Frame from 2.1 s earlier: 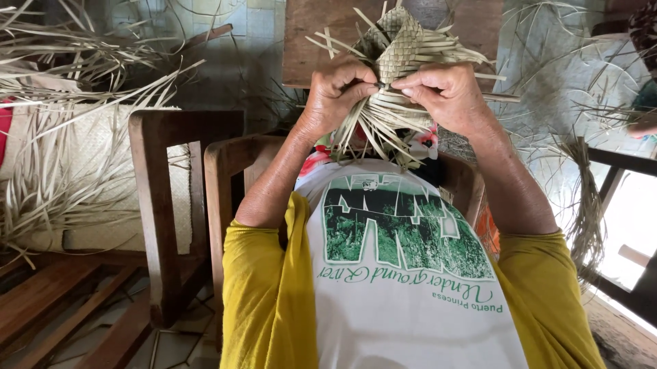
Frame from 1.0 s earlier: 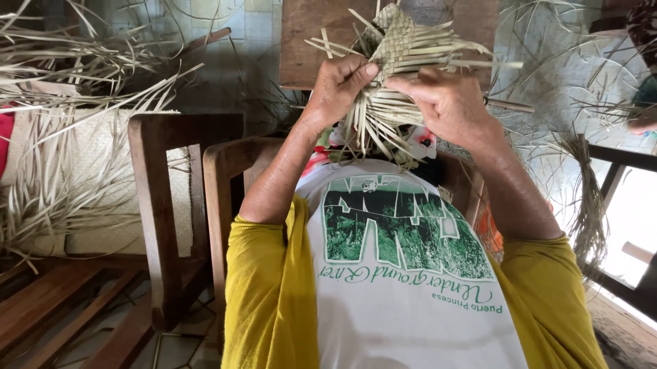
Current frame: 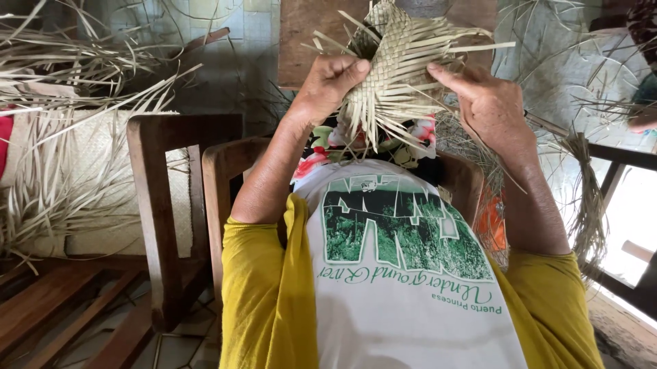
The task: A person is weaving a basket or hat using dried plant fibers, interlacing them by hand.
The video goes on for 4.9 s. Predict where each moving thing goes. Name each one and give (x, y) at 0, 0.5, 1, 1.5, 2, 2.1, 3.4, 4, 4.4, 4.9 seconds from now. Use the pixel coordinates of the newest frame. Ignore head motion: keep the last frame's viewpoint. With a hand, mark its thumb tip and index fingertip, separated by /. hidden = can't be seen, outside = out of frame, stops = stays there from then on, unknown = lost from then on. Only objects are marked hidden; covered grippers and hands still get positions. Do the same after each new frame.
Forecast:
small knife: (534, 119) (508, 112) (512, 105) (515, 102) (516, 95) (516, 95) (496, 88) (493, 90) (494, 90) (494, 85)
left hand: (367, 66)/(341, 89) (377, 68)/(354, 88) (377, 81)/(387, 57) (384, 80)/(392, 60) (384, 81)/(397, 64) (381, 81)/(398, 60) (381, 90)/(380, 81) (373, 87)/(373, 83) (373, 79)/(370, 80) (377, 77)/(371, 82)
right hand: (461, 79)/(435, 68) (420, 92)/(403, 77) (427, 90)/(403, 84) (434, 86)/(401, 81) (421, 82)/(400, 85) (420, 83)/(400, 84) (399, 76)/(393, 72) (397, 77)/(392, 81) stops

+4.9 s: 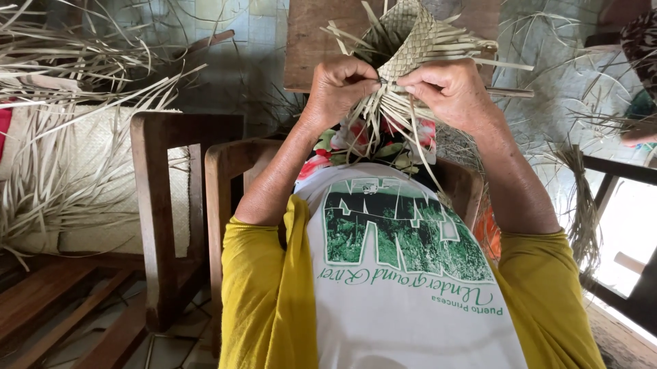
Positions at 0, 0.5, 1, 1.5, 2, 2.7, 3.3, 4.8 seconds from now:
small knife: (497, 92) (499, 91) (502, 94) (514, 104) (521, 118) (547, 128) (517, 120) (518, 112)
left hand: (383, 81)/(377, 86) (384, 80)/(382, 83) (376, 62)/(376, 53) (392, 68)/(370, 88) (398, 112)/(395, 80) (389, 78)/(359, 90) (416, 113)/(403, 75) (388, 89)/(393, 67)
right hand: (404, 86)/(400, 83) (407, 85)/(401, 79) (410, 88)/(401, 83) (427, 92)/(398, 86) (453, 89)/(418, 79) (473, 92)/(445, 81) (426, 99)/(396, 93) (433, 95)/(405, 87)

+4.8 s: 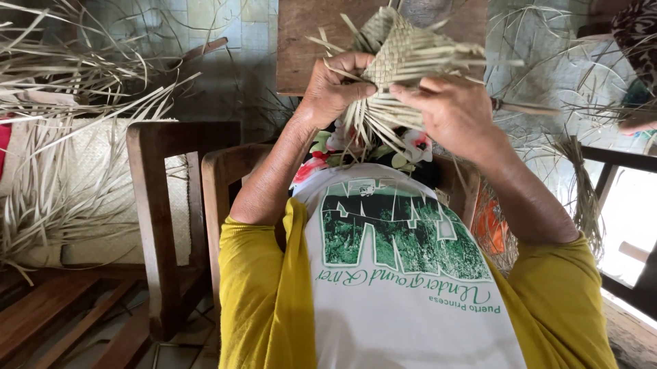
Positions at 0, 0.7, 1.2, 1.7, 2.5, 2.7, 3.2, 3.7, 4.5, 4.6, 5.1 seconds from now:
small knife: (509, 107) (500, 94) (497, 93) (492, 93) (491, 93) (493, 93) (500, 96) (509, 104) (531, 124) (531, 124) (526, 124)
left hand: (378, 90)/(382, 68) (366, 86)/(374, 67) (381, 94)/(379, 85) (377, 93)/(368, 99) (377, 91)/(374, 97) (379, 93)/(378, 92) (369, 76)/(367, 73) (381, 70)/(364, 93) (379, 92)/(344, 94) (384, 92)/(349, 96) (386, 87)/(354, 95)
right hand: (424, 94)/(396, 87) (410, 89)/(400, 87) (402, 95)/(394, 91) (399, 96)/(393, 91) (401, 93)/(396, 89) (403, 93)/(396, 88) (411, 95)/(401, 90) (427, 93)/(393, 90) (453, 95)/(424, 81) (456, 93)/(426, 80) (494, 82)/(490, 53)

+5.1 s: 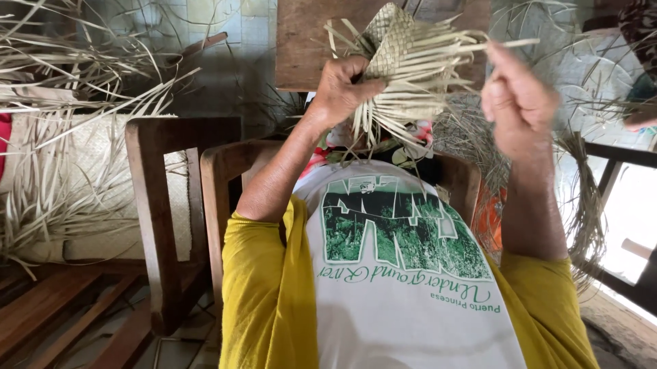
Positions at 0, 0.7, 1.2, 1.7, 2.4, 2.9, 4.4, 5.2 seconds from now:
small knife: (530, 122) (521, 121) (512, 116) (518, 122) (496, 105) stops
left hand: (388, 83)/(355, 91) (372, 100)/(389, 82) (374, 94)/(386, 73) (373, 93)/(388, 82) (376, 103)/(387, 65) (379, 105)/(381, 98) (377, 94)/(373, 96) (386, 99)/(382, 83)
right hand: (498, 79)/(494, 49) (442, 75)/(429, 72) (419, 105)/(396, 91) (408, 111)/(394, 91) (407, 94)/(396, 88) (405, 92)/(395, 87) (403, 97)/(393, 90) (408, 94)/(401, 86)

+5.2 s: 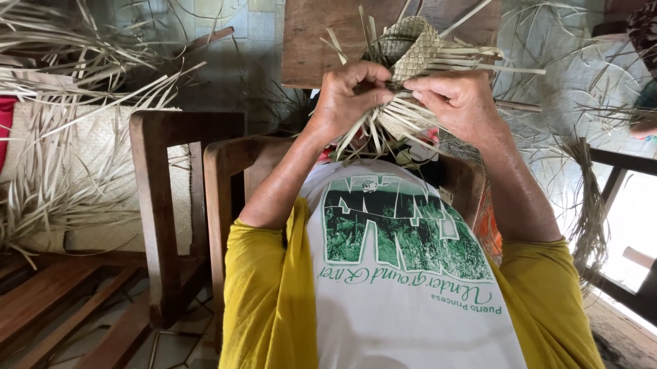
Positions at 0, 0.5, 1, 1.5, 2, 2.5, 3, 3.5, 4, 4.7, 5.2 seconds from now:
partly woven straw basket: (408, 72) (406, 72) (404, 71) (396, 71) (396, 71) (399, 71) (405, 71) (400, 72) (398, 74) (397, 82) (400, 82)
small knife: (503, 105) (506, 103) (511, 109) (521, 121) (533, 132) (538, 137) (535, 121) (533, 116) (532, 112) (510, 104) (505, 106)
left hand: (393, 96)/(389, 79) (375, 70)/(373, 69) (389, 76)/(371, 95) (389, 115)/(390, 89) (391, 96)/(357, 99) (379, 86)/(380, 98) (402, 102)/(390, 80) (381, 92)/(379, 80) (384, 89)/(384, 81) (381, 89)/(393, 82) (387, 111)/(389, 105)
right hand: (415, 92)/(409, 83) (417, 89)/(405, 85) (422, 95)/(398, 88) (439, 98)/(412, 80) (462, 99)/(434, 80) (472, 96)/(441, 77) (432, 96)/(394, 86) (442, 98)/(413, 91) (436, 109)/(407, 90) (422, 100)/(408, 97) (415, 102)/(401, 96)

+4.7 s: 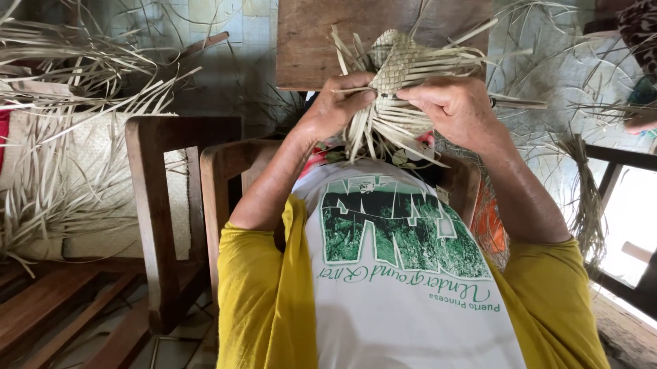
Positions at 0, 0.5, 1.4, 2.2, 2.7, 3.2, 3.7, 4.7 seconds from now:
left hand: (376, 89)/(387, 82) (381, 111)/(383, 105) (379, 95)/(374, 97) (382, 98)/(377, 98) (383, 96)/(378, 96) (378, 95)/(378, 93) (384, 97)/(381, 90) (387, 92)/(377, 92)

